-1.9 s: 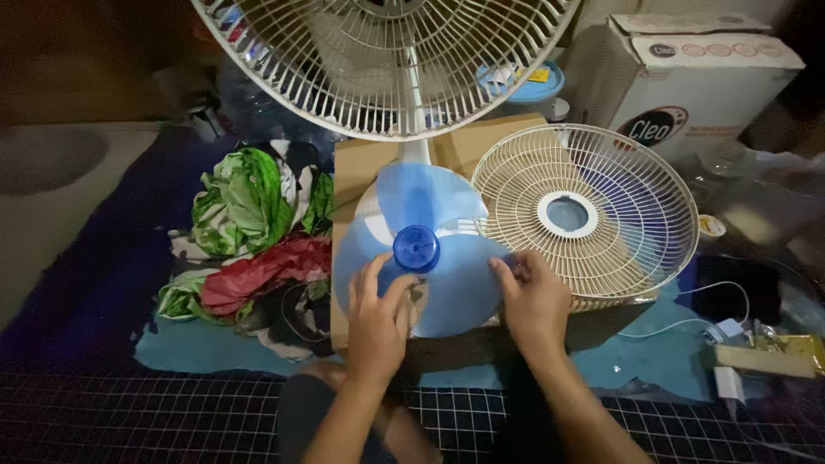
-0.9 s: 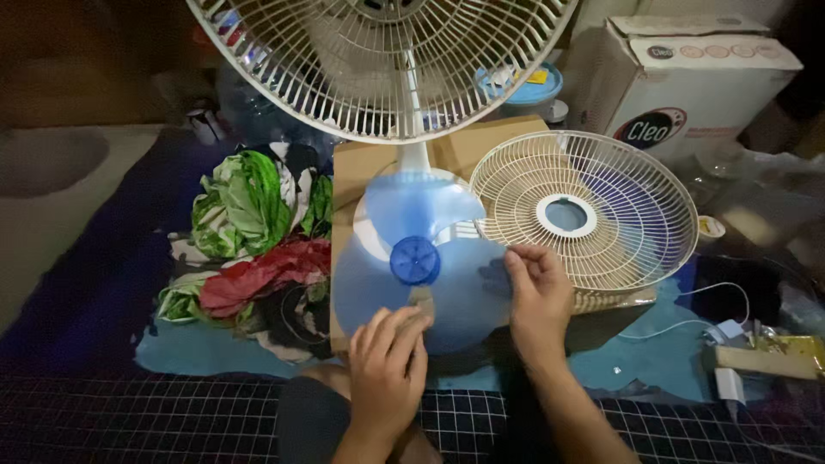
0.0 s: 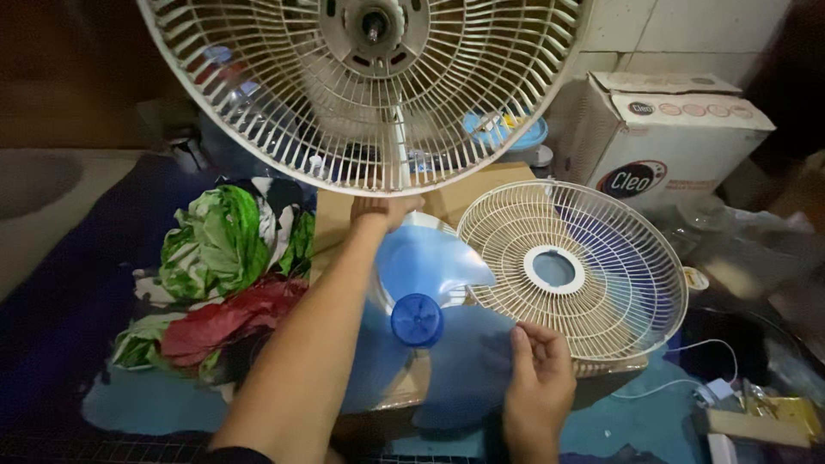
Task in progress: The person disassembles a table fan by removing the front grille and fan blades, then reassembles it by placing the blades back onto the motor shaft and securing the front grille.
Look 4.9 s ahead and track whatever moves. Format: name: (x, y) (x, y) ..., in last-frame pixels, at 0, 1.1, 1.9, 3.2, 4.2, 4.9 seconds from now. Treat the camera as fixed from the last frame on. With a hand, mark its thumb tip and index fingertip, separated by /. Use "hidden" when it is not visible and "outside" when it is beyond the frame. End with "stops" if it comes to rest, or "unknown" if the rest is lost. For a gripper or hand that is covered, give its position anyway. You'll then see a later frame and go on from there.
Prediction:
blue three-blade fan propeller: (416, 320) (415, 295) (397, 301) (381, 290) stops
left hand: (421, 202)/(398, 185) (404, 233)/(378, 206) (378, 376)/(376, 349) (423, 344)/(396, 291) (396, 331)/(380, 299) (397, 336)/(377, 300)
right hand: (519, 333)/(523, 324) (508, 325)/(512, 319) (494, 371)/(499, 358) (497, 341)/(499, 333) (445, 282)/(447, 260) (424, 285)/(427, 261)

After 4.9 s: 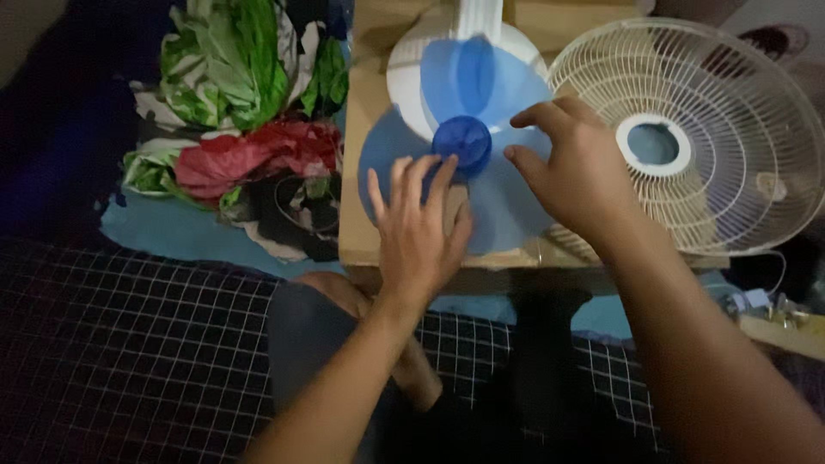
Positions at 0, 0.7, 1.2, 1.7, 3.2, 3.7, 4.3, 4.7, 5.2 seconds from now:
white fan stand with motor: (478, 19) (478, 19) (478, 19) (478, 19) (499, 11) (430, 5) stops
left hand: (465, 206)/(448, 160) (483, 206)/(464, 157) outside outside outside outside outside outside outside
right hand: (511, 150)/(521, 119) outside outside outside outside outside outside outside outside

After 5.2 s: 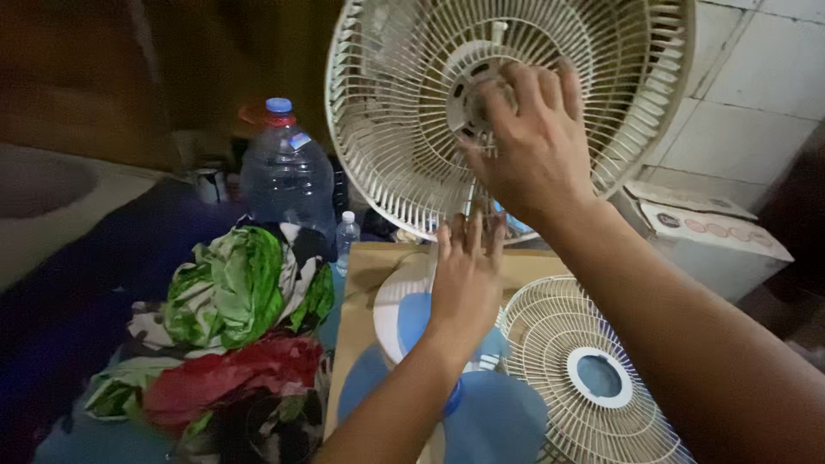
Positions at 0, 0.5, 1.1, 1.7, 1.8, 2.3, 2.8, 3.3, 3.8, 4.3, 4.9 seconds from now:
white plastic ring nut: (486, 104) (489, 100) (491, 104) (494, 108) (489, 110) (495, 112) (536, 176) (503, 407) (409, 451) outside outside
left hand: (494, 269)/(496, 214) (494, 269)/(493, 217) (492, 274)/(493, 215) (491, 273)/(493, 219) (495, 274)/(492, 218) (500, 277)/(495, 220) (507, 293)/(490, 227) (431, 449)/(414, 392) outside/(342, 440) outside/(314, 447) outside/(336, 463)
right hand: (468, 146)/(481, 86) (451, 153)/(462, 103) (459, 156)/(477, 87) (465, 165)/(476, 103) (458, 185)/(460, 131) (490, 162)/(470, 114) (516, 200)/(547, 146) (494, 441)/(513, 379) outside/(415, 428) outside outside

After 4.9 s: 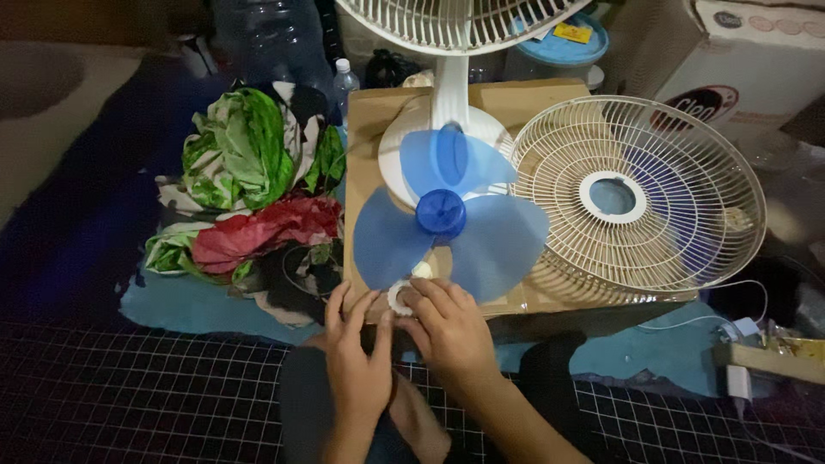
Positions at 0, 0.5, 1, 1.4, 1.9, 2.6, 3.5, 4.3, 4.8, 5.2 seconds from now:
white rear fan grille with slotted hub: (458, 18) (458, 18) (458, 18) outside outside outside (472, 147) (340, 135) (402, 132) (475, 148)
white plastic ring nut: (404, 298) (423, 289) stops
left hand: (386, 312)/(375, 293) (363, 310)/(353, 294) (456, 49)/outside outside outside (392, 177)/(248, 138) (403, 257)/(395, 239) (324, 246)/(308, 226) (360, 258)/(340, 233) (402, 268)/(380, 230)
right hand: (402, 322)/(406, 293) (433, 295)/(441, 267) (579, 56)/(566, 72) (531, 37)/(521, 35) (505, 49)/(512, 20) (538, 163)/(526, 161) (558, 226)/(538, 221) (564, 243)/(544, 231) (560, 232)/(539, 223) (545, 244)/(539, 238)

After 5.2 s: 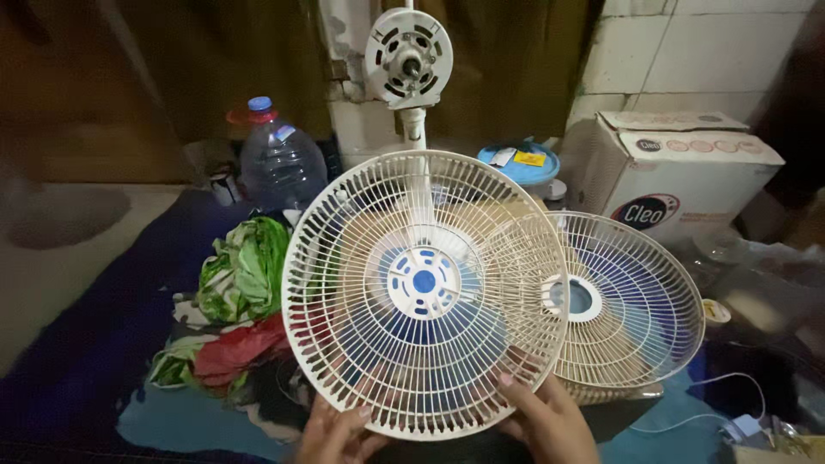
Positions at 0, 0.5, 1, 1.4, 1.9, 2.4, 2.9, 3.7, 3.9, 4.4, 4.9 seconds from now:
white rear fan grille with slotted hub: (424, 282) (434, 292) (437, 302) (439, 298) (436, 302) (438, 303) (403, 296) (299, 314) (315, 313) (340, 303) (341, 305)
white plastic ring nut: (399, 411) (399, 411) (399, 411) (399, 411) (399, 411) (399, 411) (399, 411) (399, 411) (399, 411) (422, 397) (462, 392)
left hand: (365, 401)/(349, 357) (361, 374)/(369, 361) (365, 381)/(374, 361) (371, 381)/(379, 362) (369, 371)/(379, 354) (375, 366)/(379, 347) (334, 369)/(340, 340) (244, 422)/(245, 390) (260, 425)/(259, 388) (283, 416)/(278, 380) (284, 414)/(282, 380)
right hand: (503, 369)/(504, 357) (514, 365)/(509, 362) (518, 363)/(509, 368) (524, 372)/(512, 366) (517, 372)/(504, 365) (516, 370)/(504, 362) (554, 357)/(534, 348) (488, 406)/(485, 388) (420, 442)/(422, 403) (413, 426)/(417, 384) (459, 418)/(475, 374)

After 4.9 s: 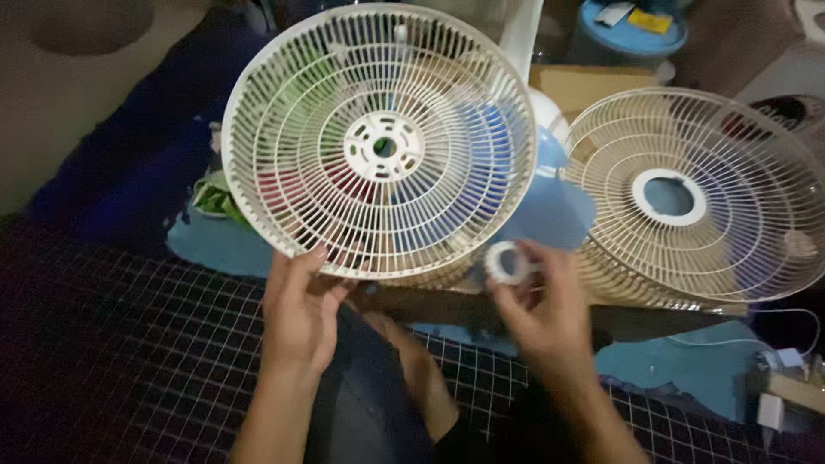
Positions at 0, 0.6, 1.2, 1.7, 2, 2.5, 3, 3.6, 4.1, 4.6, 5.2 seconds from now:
white rear fan grille with slotted hub: (384, 147) (445, 182) (465, 187) (479, 206) (481, 209) (493, 196) (496, 184) (508, 180) (511, 179) (511, 161) (542, 44)
white plastic ring nut: (507, 263) (597, 255) (624, 262) (634, 272) (641, 273) (657, 272) (651, 277) (649, 298) (650, 298) (640, 292) (687, 219)
left hand: (316, 251)/(315, 219) (366, 265)/(366, 233) (381, 261)/(383, 231) (386, 253)/(395, 234) (390, 251)/(406, 235) (389, 251)/(400, 227) (391, 250)/(401, 219) (399, 250)/(407, 212) (400, 253)/(405, 219) (398, 239)/(397, 189) (393, 176)/(397, 121)
right hand: (496, 288)/(522, 249) (591, 270)/(590, 247) (625, 267)/(611, 256) (639, 276)/(613, 248) (641, 286)/(618, 247) (657, 276)/(624, 254) (625, 268)/(622, 249) (617, 274)/(630, 255) (624, 270)/(612, 254) (597, 273)/(594, 258) (636, 199)/(645, 169)

